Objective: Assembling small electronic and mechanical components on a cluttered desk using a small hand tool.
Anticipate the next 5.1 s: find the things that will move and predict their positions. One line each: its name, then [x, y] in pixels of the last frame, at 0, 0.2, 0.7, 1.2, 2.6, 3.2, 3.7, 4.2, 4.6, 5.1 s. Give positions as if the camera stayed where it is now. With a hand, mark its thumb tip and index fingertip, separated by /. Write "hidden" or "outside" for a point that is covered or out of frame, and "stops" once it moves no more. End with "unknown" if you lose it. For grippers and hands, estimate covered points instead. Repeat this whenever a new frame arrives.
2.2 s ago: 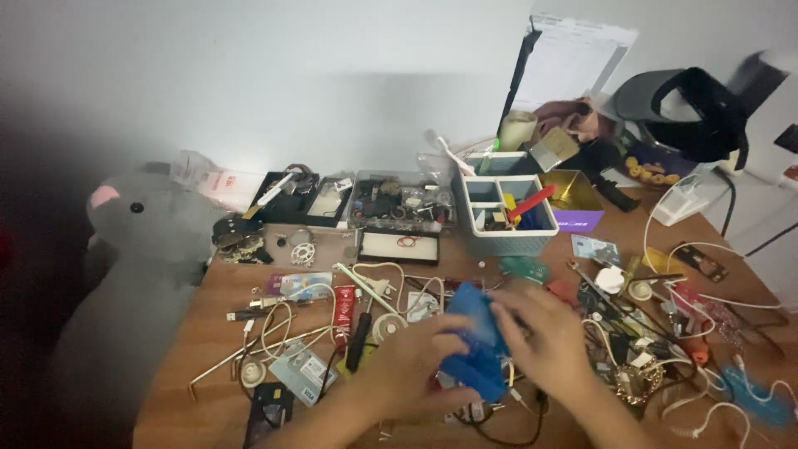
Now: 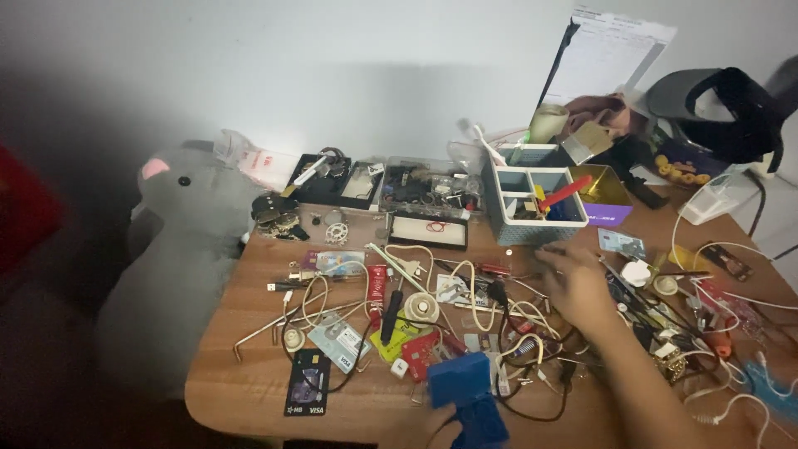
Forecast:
blue hinged plastic case: [466, 399] [461, 396] [455, 393] [452, 391] [476, 245] [481, 261] [485, 270] [463, 250] [465, 251] [470, 255]
left hand: [463, 419]/[450, 410] [433, 390]/[435, 415] [426, 412]/[426, 383] [449, 444]/[439, 411] [471, 282]/[446, 231] [469, 295]/[456, 250] [467, 302]/[460, 260] [467, 288]/[440, 248] stops
right hand: [546, 271]/[536, 255] [548, 269]/[540, 248] [481, 377]/[478, 379] [459, 419]/[451, 413] [498, 267]/[497, 237] [479, 294]/[474, 284] [478, 295]/[476, 292] [501, 276]/[500, 272] [498, 275]/[496, 264] [495, 280]/[493, 273]

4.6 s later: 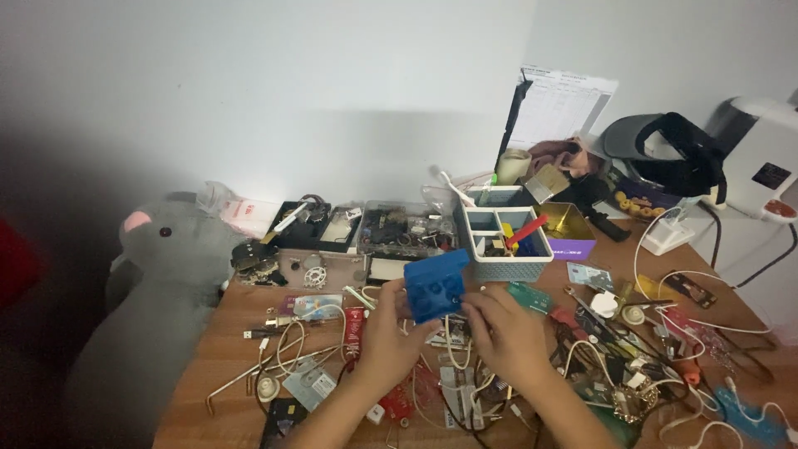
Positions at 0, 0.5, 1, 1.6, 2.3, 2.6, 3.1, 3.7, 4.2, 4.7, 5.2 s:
blue hinged plastic case: [435, 287] [440, 290] [448, 296] [452, 300] [458, 304] [464, 310] [439, 288] [339, 235] [318, 229] stops
left hand: [439, 323]/[411, 284] [442, 326]/[412, 285] [448, 333]/[424, 293] [453, 336]/[429, 293] [456, 344]/[436, 300] [459, 348]/[442, 303] [444, 326]/[417, 285] [373, 269]/[326, 253] [350, 260]/[304, 250] [345, 259]/[304, 250] [354, 262]/[317, 248]
right hand: [467, 308]/[465, 298] [465, 313]/[462, 307] [472, 310]/[471, 304] [487, 304]/[481, 300] [467, 318]/[466, 313] [461, 328]/[459, 319] [480, 310]/[476, 304] [466, 304]/[464, 299] [428, 335]/[421, 322] [367, 325]/[369, 317] [386, 302]/[360, 275]

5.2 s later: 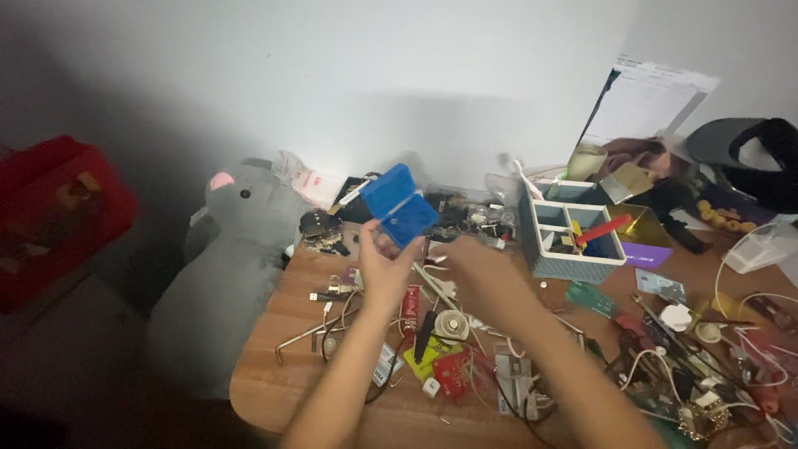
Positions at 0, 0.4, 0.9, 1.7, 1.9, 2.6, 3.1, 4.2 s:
blue hinged plastic case: [399, 205] [461, 235] [437, 217] [443, 221] [445, 223] [446, 222] [438, 218] [451, 219]
small silver metal piece: [438, 259] [606, 179] [567, 196] [510, 221] [513, 230] hidden hidden hidden
left hand: [427, 239]/[390, 222] [469, 273]/[443, 242] [451, 256]/[422, 231] [452, 255]/[423, 225] stops
right hand: [456, 281]/[433, 252] [609, 181]/[598, 166] [460, 265]/[435, 246] [515, 234]/[509, 219] [520, 245]/[512, 228] [459, 248]/[452, 240] [472, 228]/[473, 229] [476, 239]/[477, 237]

